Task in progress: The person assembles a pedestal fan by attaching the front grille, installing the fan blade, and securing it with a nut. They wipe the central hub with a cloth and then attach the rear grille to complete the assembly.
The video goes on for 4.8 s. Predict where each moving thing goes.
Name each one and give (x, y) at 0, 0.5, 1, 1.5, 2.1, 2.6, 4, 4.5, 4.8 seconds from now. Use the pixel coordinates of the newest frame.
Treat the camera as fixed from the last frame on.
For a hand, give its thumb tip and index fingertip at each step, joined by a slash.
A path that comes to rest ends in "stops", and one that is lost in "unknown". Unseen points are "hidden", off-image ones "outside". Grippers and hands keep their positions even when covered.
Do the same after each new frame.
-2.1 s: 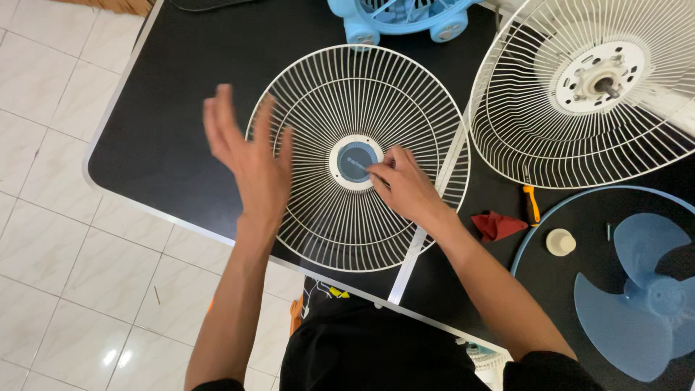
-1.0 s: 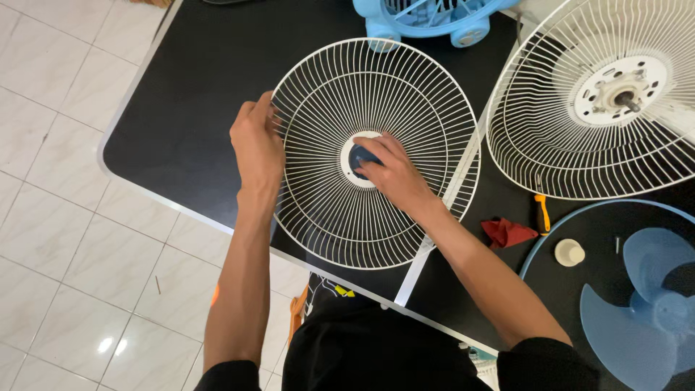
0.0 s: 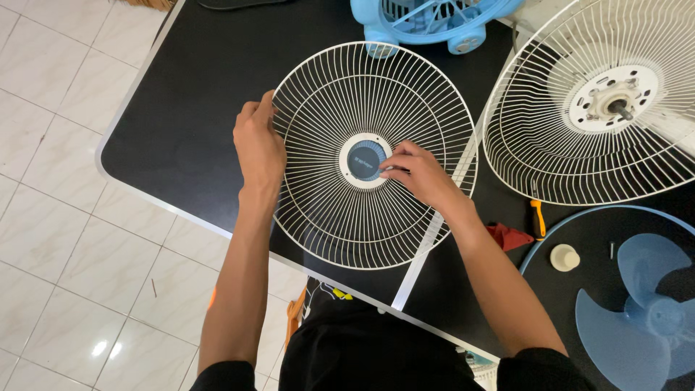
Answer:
white wire front fan grille: (368, 157) (367, 160) (368, 162) (369, 163) (370, 159) (364, 157) (376, 155) (380, 146) (377, 146)
round blue center cap: (366, 161) (366, 161) (366, 161) (366, 161) (366, 161) (366, 161) (366, 161) (365, 158) (345, 156)
left hand: (265, 118)/(272, 92) (266, 117)/(274, 93) (267, 118)/(276, 93) (271, 112)/(278, 95) (267, 125)/(273, 119) (257, 124)/(264, 120) (272, 111)/(279, 124) (348, 194)/(343, 166) (334, 182)/(330, 158)
right hand: (384, 178)/(381, 169) (383, 171)/(384, 166) (385, 179)/(382, 172) (380, 174)/(385, 163) (464, 195)/(491, 175) (450, 199)/(460, 178) (394, 256)/(380, 248) (398, 251)/(384, 243) (390, 250)/(379, 242)

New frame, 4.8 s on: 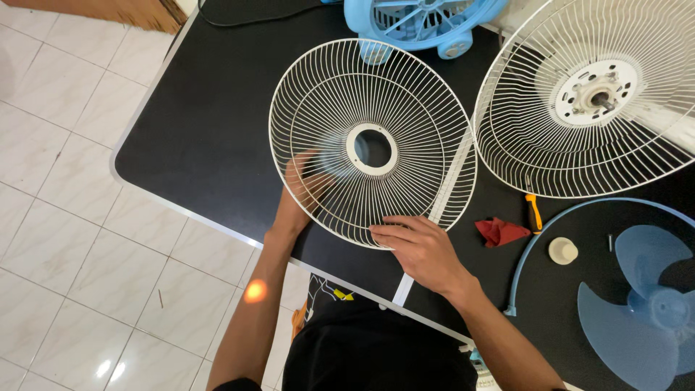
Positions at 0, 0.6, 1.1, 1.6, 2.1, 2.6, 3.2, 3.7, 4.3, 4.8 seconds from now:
round blue center cap: (341, 155) (256, 141) (248, 140) (249, 142) stops
red cloth: (501, 231) (501, 231) (501, 231) (501, 231) (493, 215) (342, 151) (341, 142) (337, 151) (356, 133) (365, 125)
left hand: (333, 183)/(328, 160) (250, 164)/(248, 165) (255, 165)/(250, 166) (257, 166)/(252, 158) (284, 167)/(266, 139) (287, 193)/(290, 156) (285, 193)/(297, 171) (285, 192)/(300, 176) (294, 190)/(301, 175) (370, 189)/(351, 150)
right hand: (388, 245)/(377, 237) (389, 242)/(376, 234) (386, 243)/(374, 232) (476, 209)/(486, 196) (496, 208)/(496, 196) (341, 164)/(335, 151) (359, 161)/(345, 147) (344, 175)/(339, 164) (367, 133)/(363, 120) (375, 131)/(368, 122)

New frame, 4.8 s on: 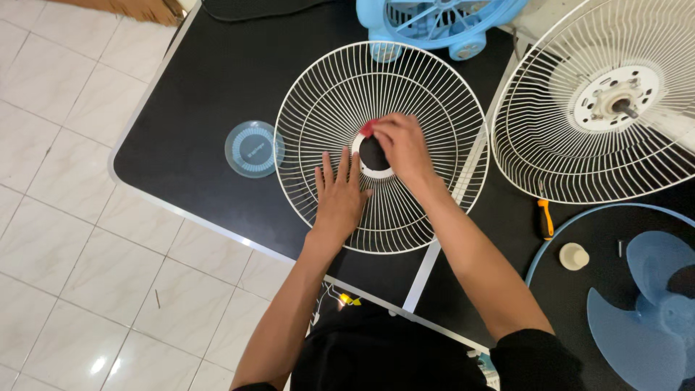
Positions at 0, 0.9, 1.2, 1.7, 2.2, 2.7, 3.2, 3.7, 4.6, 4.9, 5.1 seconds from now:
round blue center cap: (254, 149) (254, 149) (254, 149) (254, 149) (254, 149) (254, 149) (250, 147) (225, 120) (483, 194) (470, 200) (482, 188)
red cloth: (368, 129) (373, 169) (402, 149) (361, 131) (356, 124) (414, 115) (476, 161) (528, 179) (468, 205) (512, 183) (464, 210)
left hand: (372, 192)/(354, 153) (368, 190)/(352, 150) (369, 192)/(352, 150) (369, 192)/(353, 151) (369, 193)/(353, 152) (346, 169)/(346, 159) (273, 169)/(263, 146) (225, 138)/(219, 134) (440, 191)/(452, 176) (447, 194)/(455, 182) (444, 187)/(453, 174)
right hand: (377, 134)/(371, 125) (376, 183)/(373, 178) (406, 156)/(403, 149) (363, 144)/(357, 137) (362, 135)/(351, 127) (421, 101)/(413, 92) (470, 134)/(465, 136) (519, 171)/(527, 157) (453, 211)/(456, 184) (501, 195)/(510, 165) (449, 219)/(463, 191)

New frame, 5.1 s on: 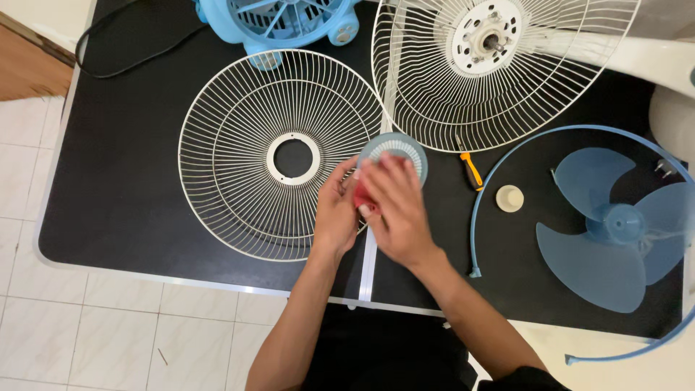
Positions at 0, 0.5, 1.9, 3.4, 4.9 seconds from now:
red cloth: (363, 194) (408, 177) (411, 181) (405, 160) (408, 172)
left hand: (358, 174)/(365, 158) (358, 173)/(364, 159) (380, 189)/(385, 164) (379, 191)/(378, 161) (371, 181)/(371, 154)
right hand: (366, 204)/(366, 174) (411, 184)/(412, 158) (406, 179)/(409, 165) (399, 159)/(399, 148) (400, 179)/(401, 163)

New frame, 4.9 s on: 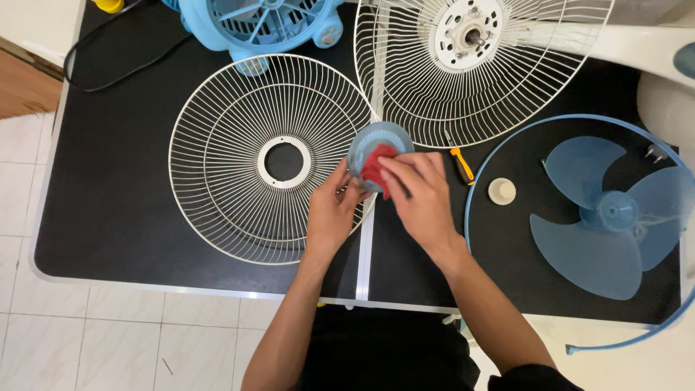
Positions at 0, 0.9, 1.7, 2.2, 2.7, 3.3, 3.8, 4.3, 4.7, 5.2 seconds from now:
round blue center cap: (381, 154) (383, 162) (379, 162) (370, 171) (363, 178) (355, 180) (314, 186) (287, 183) stops
red cloth: (378, 166) (394, 166) (434, 173) (417, 208) (406, 205) stops
left hand: (357, 180)/(356, 152) (360, 184)/(359, 157) (353, 182)/(352, 161) (345, 187)/(344, 168) (332, 190)/(335, 176) (323, 195)/(327, 179) (300, 208)/(279, 170) (303, 220)/(241, 169) (310, 222)/(260, 173) (314, 219)/(289, 176)
right hand: (385, 175)/(383, 159) (398, 180)/(395, 166) (437, 174)/(440, 163) (417, 205)/(418, 198) (445, 190)/(444, 170) (389, 175)/(380, 170) (340, 194)/(333, 167) (316, 208)/(306, 149) (313, 187)/(312, 150) (304, 192)/(304, 155)

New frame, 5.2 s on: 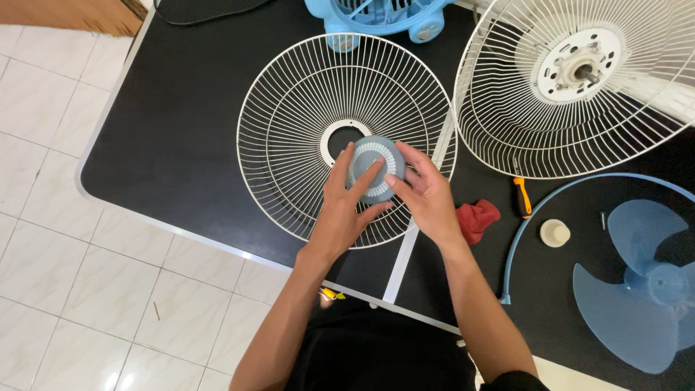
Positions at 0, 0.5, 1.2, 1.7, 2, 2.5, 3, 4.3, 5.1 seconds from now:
white wire front fan grille: (346, 142) (346, 142) (346, 142) (346, 142) (346, 142) (346, 142) (346, 142) (348, 144) (339, 116)
round blue center cap: (376, 169) (371, 169) (352, 158) (350, 153) (354, 157) (352, 161) (355, 157) (442, 148) (458, 127)
left hand: (388, 208)/(380, 161) (355, 181)/(353, 157) (334, 161)/(321, 142) (333, 166)/(318, 142) (335, 166)/(325, 145) (334, 170)/(324, 148) (334, 169)/(324, 145) (251, 94)/(258, 95) (206, 100)/(218, 89)
right hand: (388, 180)/(396, 144) (388, 180)/(391, 146) (369, 183)/(372, 152) (375, 178)/(376, 154) (372, 183)/(374, 154) (366, 192)/(366, 166) (440, 155)/(454, 140) (464, 134)/(456, 141) (490, 119)/(476, 111)

